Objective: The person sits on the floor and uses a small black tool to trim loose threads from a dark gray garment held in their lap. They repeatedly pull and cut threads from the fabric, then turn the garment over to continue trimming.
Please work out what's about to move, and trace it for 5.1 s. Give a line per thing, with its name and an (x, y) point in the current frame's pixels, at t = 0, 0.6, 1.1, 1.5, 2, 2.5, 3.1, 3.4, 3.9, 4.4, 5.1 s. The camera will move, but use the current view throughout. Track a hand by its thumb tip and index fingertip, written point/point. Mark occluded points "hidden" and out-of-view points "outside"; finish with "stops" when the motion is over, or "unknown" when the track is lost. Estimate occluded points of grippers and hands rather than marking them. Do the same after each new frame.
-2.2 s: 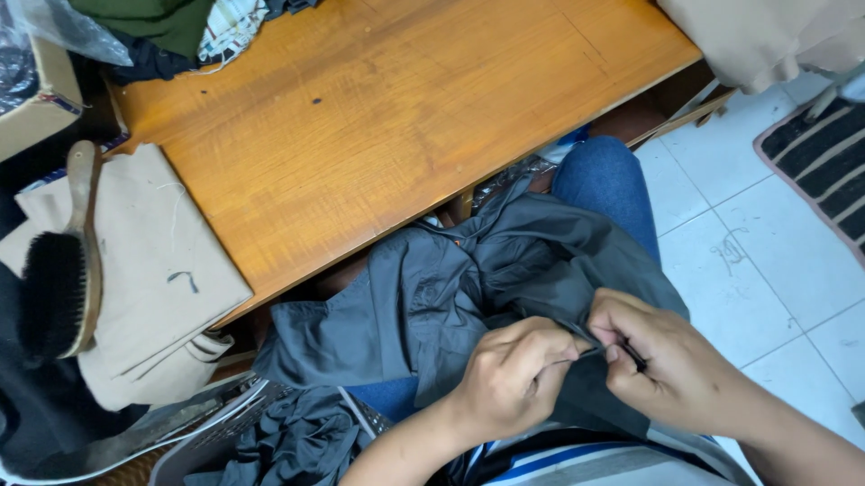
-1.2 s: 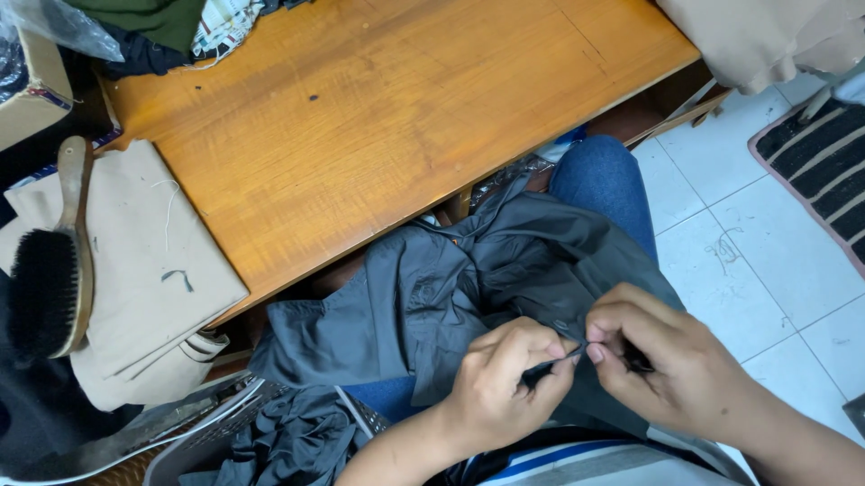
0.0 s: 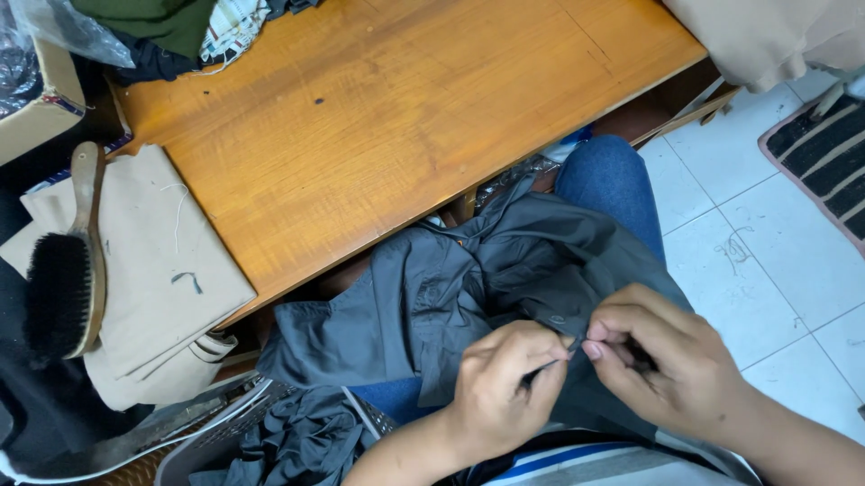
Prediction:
small black thread snips: (639, 355) (679, 357) (652, 344) (629, 347) (601, 351) (603, 338) (602, 332) (604, 331) (607, 330) (604, 335) (610, 330)
left hand: (565, 350)/(563, 352) (562, 353)/(539, 342) (558, 346)/(536, 340) (559, 343)/(542, 338) (560, 347)/(545, 345) (561, 359)/(538, 345) (563, 354)/(537, 346) (562, 355)/(538, 345) (562, 355)/(538, 346) (562, 352)/(540, 346) (565, 361)/(536, 357)
right hand: (589, 348)/(589, 334) (654, 337)/(661, 360) (651, 346)/(591, 293) (600, 381)/(597, 341) (598, 382)/(595, 337) (600, 359)/(580, 321) (597, 338)/(568, 319) (599, 336)/(568, 315) (604, 334)/(568, 314) (596, 348)/(565, 315) (601, 347)/(573, 299)

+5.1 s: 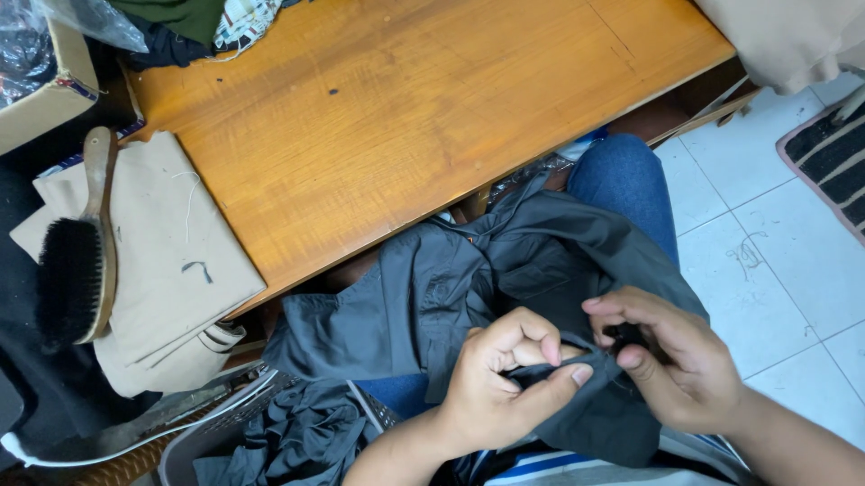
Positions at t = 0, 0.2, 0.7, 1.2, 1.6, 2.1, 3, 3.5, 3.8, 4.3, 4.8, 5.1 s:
small black thread snips: (630, 336) (635, 338) (762, 317) (685, 358) (663, 365) (679, 363) (672, 374) (674, 378) (673, 379) (675, 378) (669, 318) (680, 338)
left hand: (583, 366)/(553, 361) (584, 367)/(555, 363) (606, 384)/(579, 375) (563, 353)/(536, 342) (570, 352)/(547, 342) (563, 349)/(539, 342) (572, 361)/(543, 353) (584, 374)/(537, 352) (583, 352)/(539, 349) (573, 350)/(536, 360) (553, 332)/(519, 345) (572, 350)/(516, 335)
right hand: (620, 353)/(592, 302) (622, 356)/(602, 300) (817, 283)/(781, 295) (606, 361)/(600, 329) (585, 345)/(588, 336) (598, 356)/(596, 322) (595, 382)/(598, 358) (594, 390)/(599, 372) (592, 385)/(606, 377) (593, 382)/(610, 376) (672, 332)/(639, 296) (654, 350)/(634, 284)

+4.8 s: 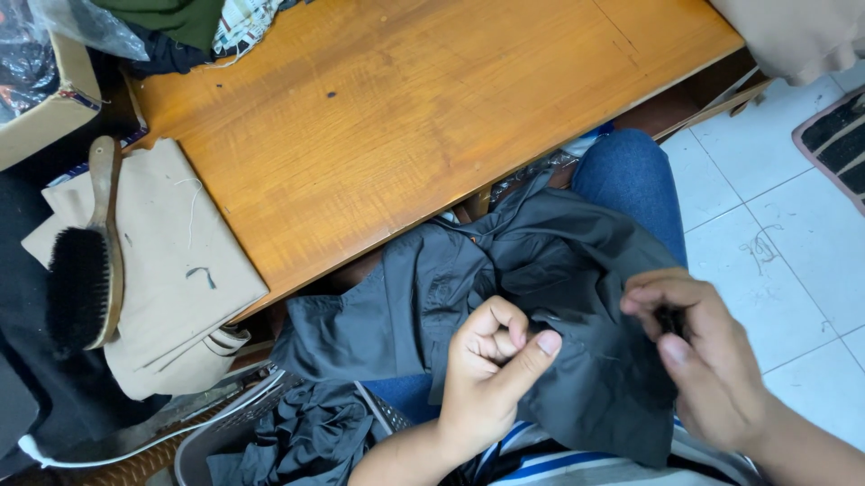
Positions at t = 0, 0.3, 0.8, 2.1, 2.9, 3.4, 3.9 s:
small black thread snips: (670, 323) (682, 344) (667, 368) (642, 360) (645, 357) (641, 359) (650, 357)
left hand: (551, 337)/(517, 351) (570, 355)/(514, 340) (575, 352)/(522, 340) stops
right hand: (673, 338)/(640, 300) (654, 355)/(635, 287) (608, 366)/(620, 337) (610, 364)/(614, 341) (617, 361)/(622, 343) (617, 364)/(620, 342) (626, 362)/(627, 339)

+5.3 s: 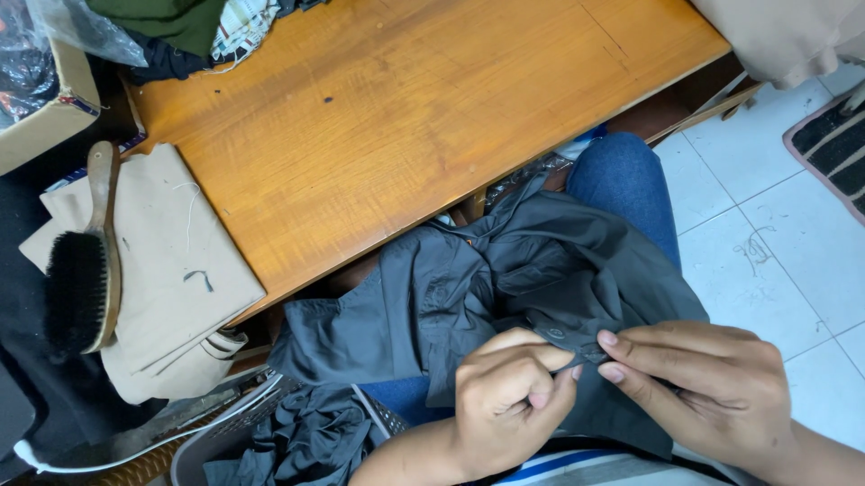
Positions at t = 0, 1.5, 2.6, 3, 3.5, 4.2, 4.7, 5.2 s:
dark gray garment: (496, 290) (499, 292) (497, 292) (496, 293) (497, 292) (500, 303) (504, 311) (510, 308)
small black thread snips: (624, 363) (634, 366) (621, 359) (625, 359) (622, 357) (679, 294) (666, 319) (648, 380)
left hand: (577, 360)/(531, 406) (569, 358)/(532, 403) (575, 362)/(552, 390) (573, 361)/(547, 391) (575, 357)/(558, 387) (556, 350)/(524, 352) (568, 361)/(539, 362) (568, 362)/(553, 345)
right hand: (607, 372)/(605, 352) (609, 373)/(607, 343) (600, 366)/(604, 347) (603, 368)/(608, 338) (600, 364)/(601, 348) (649, 285)/(625, 301) (632, 299)/(618, 319) (595, 353)/(597, 342)

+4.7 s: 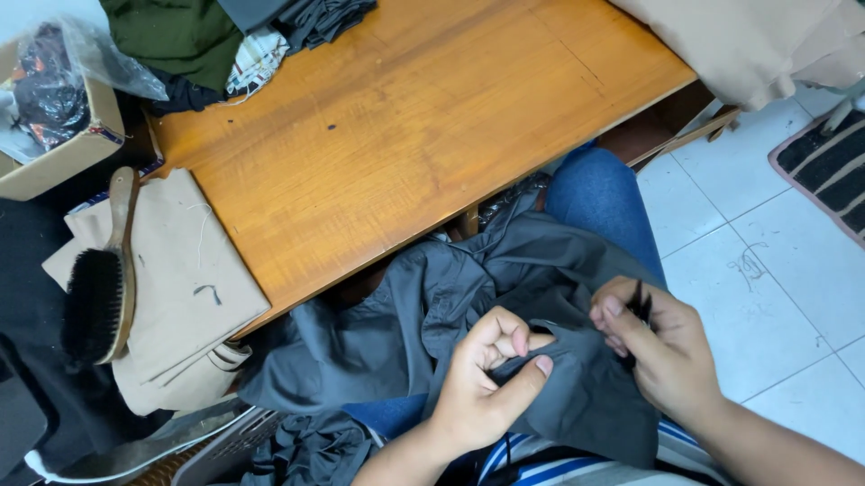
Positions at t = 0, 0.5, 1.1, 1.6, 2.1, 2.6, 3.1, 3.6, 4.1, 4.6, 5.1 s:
small black thread snips: (639, 319) (622, 373) (620, 317) (631, 327) (632, 357) (626, 366) (610, 357) (602, 354) (603, 356) (642, 344) (615, 346)
left hand: (548, 356)/(521, 357) (547, 357)/(534, 342) (545, 356)/(529, 345) (529, 337)/(508, 333) (537, 352)/(509, 343) (536, 356)/(510, 350) (548, 349)/(513, 341) (552, 351)/(520, 348) (554, 352)/(522, 349) (540, 346)/(516, 339) (502, 327)/(514, 314)
right hand: (608, 301)/(597, 320) (574, 349)/(576, 340) (570, 328)/(579, 335) (588, 323)/(583, 320) (577, 343)/(568, 327) (570, 358)/(562, 345) (585, 359)/(584, 345) (578, 361)/(583, 356) (577, 365)/(587, 356) (614, 385)/(611, 336) (553, 367)/(603, 344)

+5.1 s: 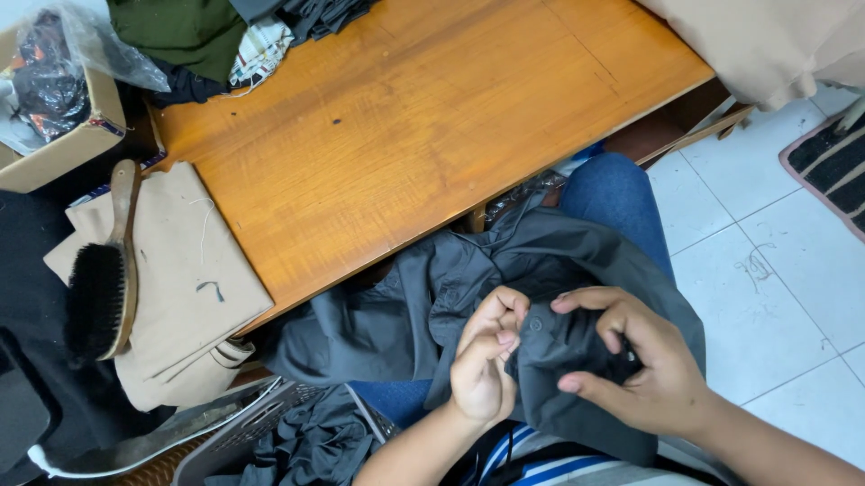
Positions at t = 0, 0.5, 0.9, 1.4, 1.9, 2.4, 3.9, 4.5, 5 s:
small black thread snips: (630, 356) (654, 376) (664, 404) (621, 435) (687, 363) (686, 296) (670, 392) (690, 359) (652, 369)
left hand: (512, 332)/(524, 319) (524, 318)/(513, 313) (541, 329)/(530, 325) (528, 322)/(520, 313) (522, 353)/(520, 294) (527, 319)/(529, 349) (574, 359)/(578, 341) (571, 356)/(576, 340) (573, 350)/(582, 337)
right hand: (564, 376)/(617, 354) (589, 356)/(645, 371) (615, 394)/(660, 416) (543, 453)/(609, 415) (617, 366)/(671, 385) (635, 320)/(681, 325) (585, 371)/(583, 350) (634, 344)/(626, 336) (587, 348)/(582, 333)

